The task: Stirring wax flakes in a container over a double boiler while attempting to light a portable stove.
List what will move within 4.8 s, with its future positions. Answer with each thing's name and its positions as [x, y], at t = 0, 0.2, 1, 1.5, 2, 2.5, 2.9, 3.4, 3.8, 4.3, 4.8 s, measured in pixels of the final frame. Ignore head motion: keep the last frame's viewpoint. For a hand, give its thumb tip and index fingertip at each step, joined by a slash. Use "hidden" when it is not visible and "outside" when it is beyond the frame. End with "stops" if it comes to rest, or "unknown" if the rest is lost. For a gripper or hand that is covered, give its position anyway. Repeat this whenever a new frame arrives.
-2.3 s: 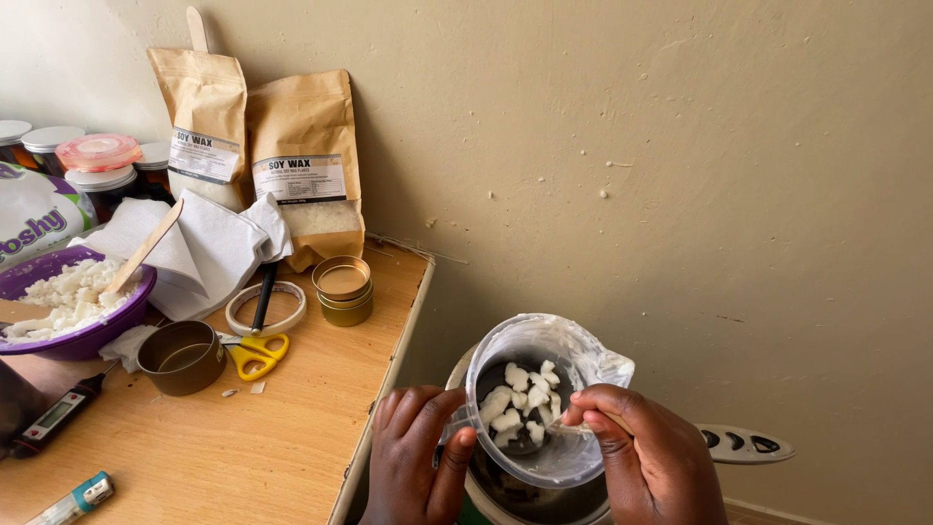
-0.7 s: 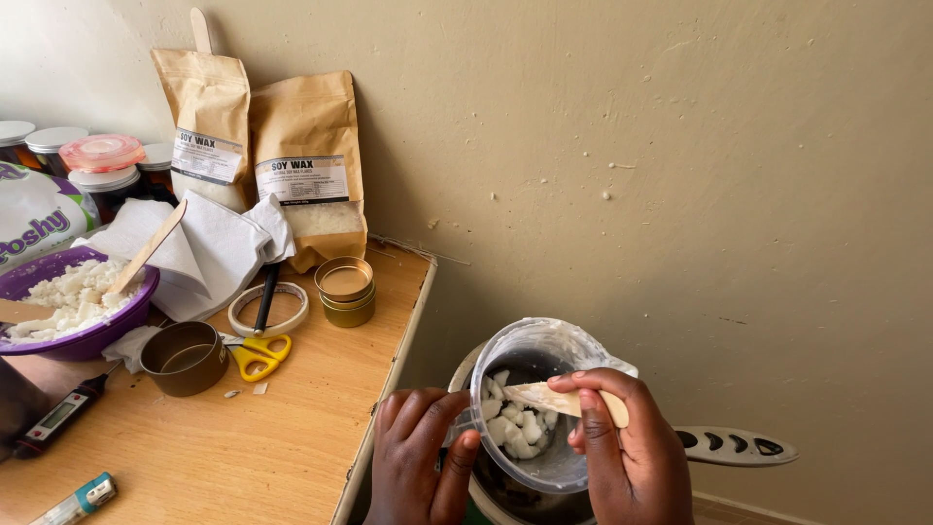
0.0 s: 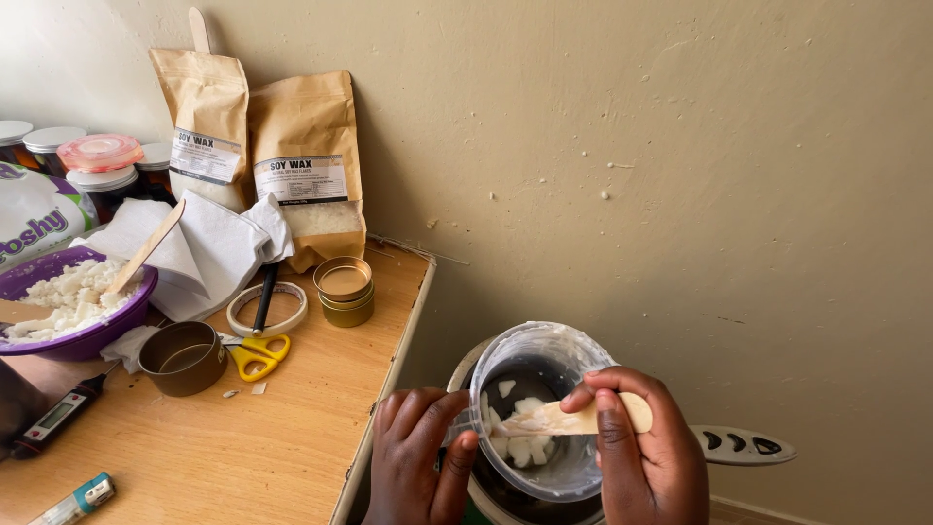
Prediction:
wooden stirring stick: [574, 419] [584, 427] [591, 412] [563, 405] [583, 422] [571, 409] [574, 417] [587, 436] [604, 404] stops
right hand: [609, 397]/[587, 386] [620, 398]/[593, 388] [612, 400]/[597, 390] [591, 407]/[561, 395] [613, 405]/[596, 391] [596, 403]/[574, 392] [603, 401]/[583, 392] [614, 408]/[588, 401] [652, 371]/[654, 352] [854, 423]/[930, 474] [740, 413]/[728, 426]

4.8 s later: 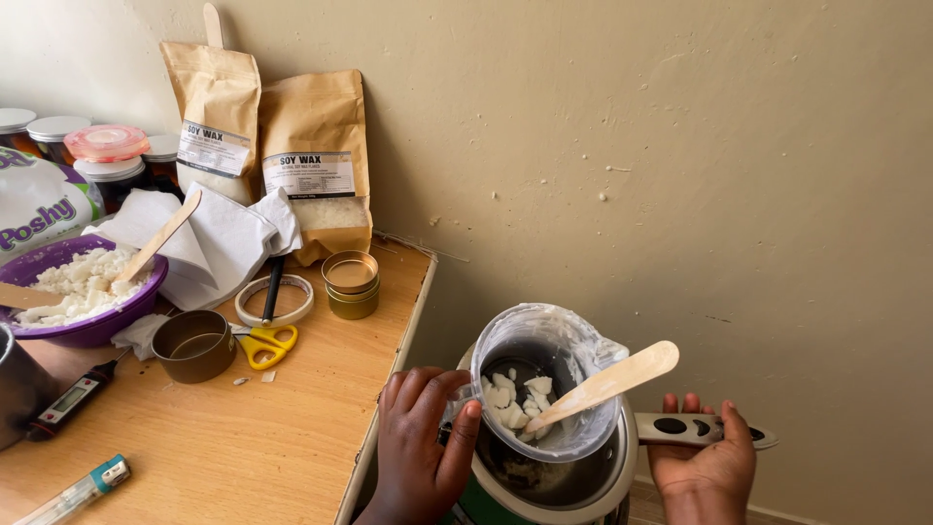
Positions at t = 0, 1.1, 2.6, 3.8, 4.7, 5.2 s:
clear plastic measuring jug: [547, 382] [548, 383] [542, 381] [536, 377] [546, 400] [545, 406]
wooden stirring stick: [604, 385] [604, 385] [604, 385] [590, 412] [608, 416] [570, 423]
right hand: [726, 404]/[715, 415] [716, 398]/[701, 420] [763, 409]/[755, 405] [599, 396]/[606, 368] [647, 393]/[626, 371] [595, 397]/[581, 386]

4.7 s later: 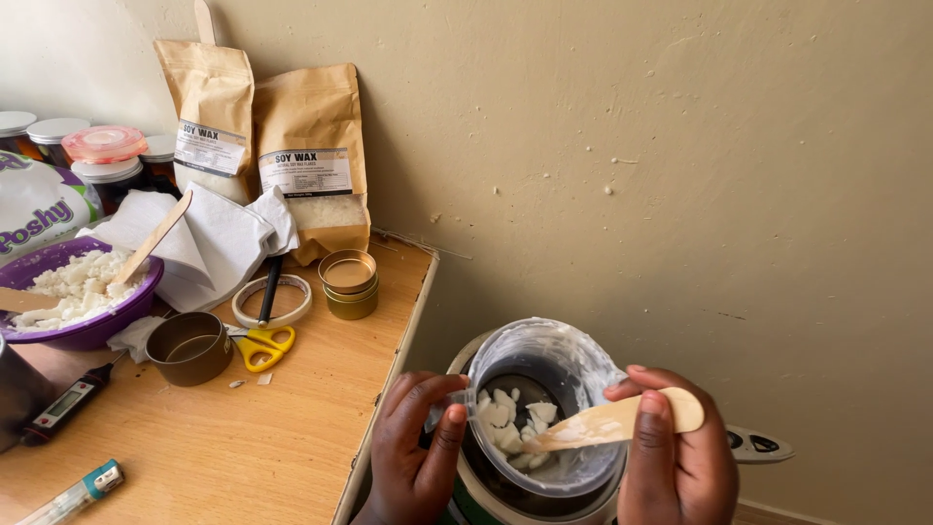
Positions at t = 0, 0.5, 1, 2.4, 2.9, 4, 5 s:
clear plastic measuring jug: [547, 405] [545, 412] [545, 399] [523, 395] [536, 419] stops
wooden stirring stick: [612, 423] [571, 430] [596, 416] [574, 431] [577, 432] [565, 438] [565, 409]
left hand: [457, 408]/[466, 383] [459, 413]/[468, 390] [468, 414]/[471, 389] [441, 389]/[456, 375] [469, 409]/[466, 378] [445, 411]/[462, 376] [443, 409]/[461, 370]
right hand: [654, 400]/[631, 375] [598, 403]/[584, 390] [596, 413]/[588, 396] [612, 415]/[592, 413] [610, 408]/[591, 412] [589, 419]/[576, 417] [572, 415]/[567, 397]

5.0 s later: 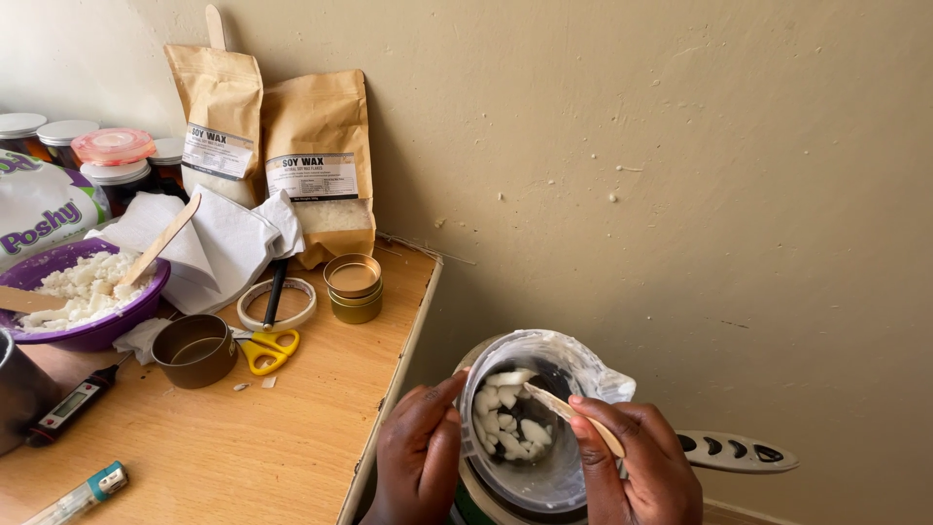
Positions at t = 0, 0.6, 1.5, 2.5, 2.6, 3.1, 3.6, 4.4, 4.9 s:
clear plastic measuring jug: [541, 419] [550, 426] [553, 428] [548, 426] [551, 427] [550, 423] [550, 437] stops
wooden stirring stick: [571, 414] [565, 435] [584, 429] [606, 421] [605, 424] [573, 433] [570, 443] [586, 434] [573, 439]
left hand: [449, 414]/[467, 375] [466, 416]/[478, 379] [472, 416]/[481, 381] [466, 410]/[476, 380] [470, 412]/[479, 381] [468, 413]/[482, 385] [468, 418]/[485, 397] stops
right hand: [578, 421]/[573, 403] [590, 423]/[577, 415] [605, 420]/[596, 408] [624, 426]/[616, 412] [633, 422]/[625, 410] [595, 419]/[585, 414] [581, 437]/[571, 426] [623, 424]/[613, 417] [600, 428]/[589, 419]

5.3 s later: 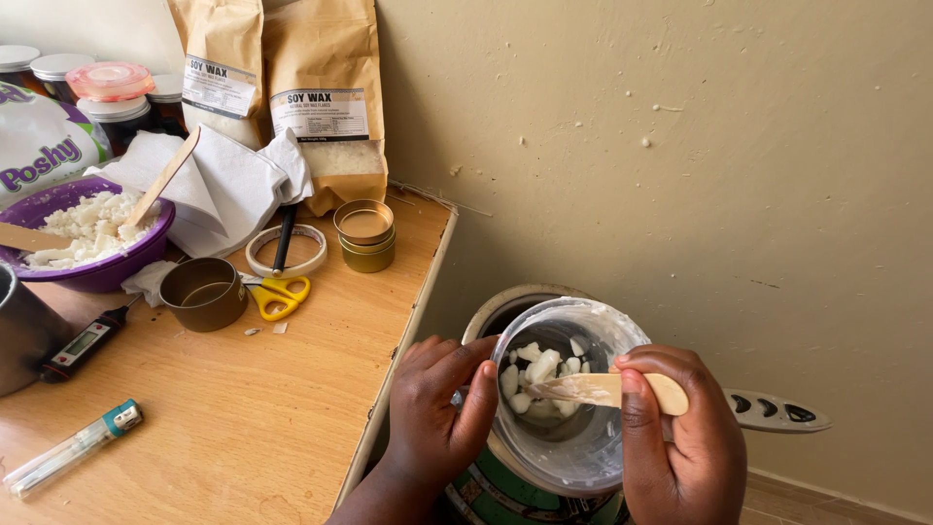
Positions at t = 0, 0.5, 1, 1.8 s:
right hand: [641, 374]/[627, 370] [629, 389]/[618, 381] [618, 384]/[606, 372] [654, 379]/[639, 371]

